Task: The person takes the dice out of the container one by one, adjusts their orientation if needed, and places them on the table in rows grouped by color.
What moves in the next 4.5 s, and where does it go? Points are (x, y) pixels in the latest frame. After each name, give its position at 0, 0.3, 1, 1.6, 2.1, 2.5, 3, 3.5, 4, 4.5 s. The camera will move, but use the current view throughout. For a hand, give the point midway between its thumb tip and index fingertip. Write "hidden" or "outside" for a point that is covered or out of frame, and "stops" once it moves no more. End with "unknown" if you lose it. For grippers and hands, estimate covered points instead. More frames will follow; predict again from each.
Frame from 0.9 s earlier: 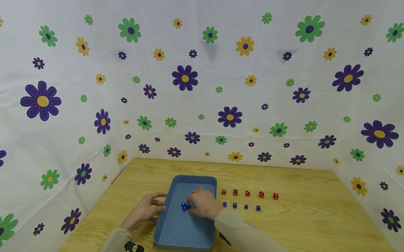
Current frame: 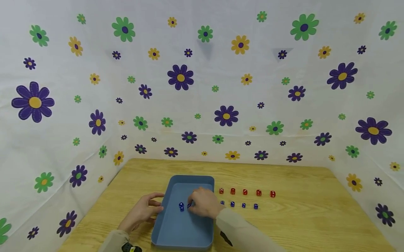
small blue die: (189, 205) (193, 204) (214, 199) (238, 198) (254, 199) (265, 199) (268, 206) (269, 207) hidden hidden
right hand: (184, 202) (188, 200) (206, 195) (229, 194) (244, 195) (254, 196) (257, 203) (257, 204) (253, 200) (240, 196)

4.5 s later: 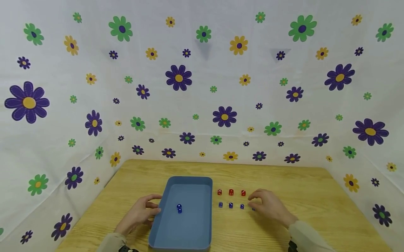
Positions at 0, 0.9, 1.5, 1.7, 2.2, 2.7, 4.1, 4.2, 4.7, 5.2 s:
small blue die: (179, 206) (179, 206) (179, 206) (179, 206) (179, 206) (179, 206) (190, 203) (193, 202) (208, 198) (228, 200)
right hand: (239, 197) (215, 198) (199, 195) (194, 195) (184, 198) (175, 200) (183, 200) (185, 199) (200, 194) (218, 195)

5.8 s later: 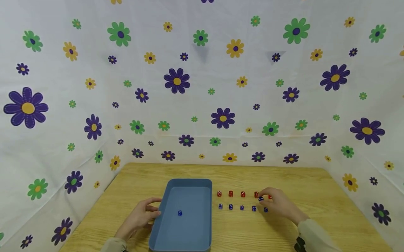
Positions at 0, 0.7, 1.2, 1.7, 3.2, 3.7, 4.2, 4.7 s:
small blue die: (261, 199) (274, 204) (277, 210) (278, 211) hidden (277, 212) stops
right hand: (248, 195) (261, 202) (264, 207) (264, 208) (231, 197) (210, 196) (193, 197) (181, 202)

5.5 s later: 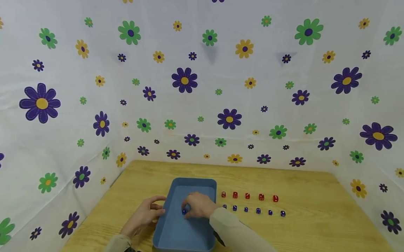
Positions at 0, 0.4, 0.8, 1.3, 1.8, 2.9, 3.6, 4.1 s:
small blue die: (184, 211) (184, 211) (185, 210) (197, 203) (216, 202) (263, 202) (292, 211) (295, 214)
right hand: (178, 209) (179, 209) (180, 208) (190, 200) (208, 198) (253, 199) (279, 207) (282, 209)

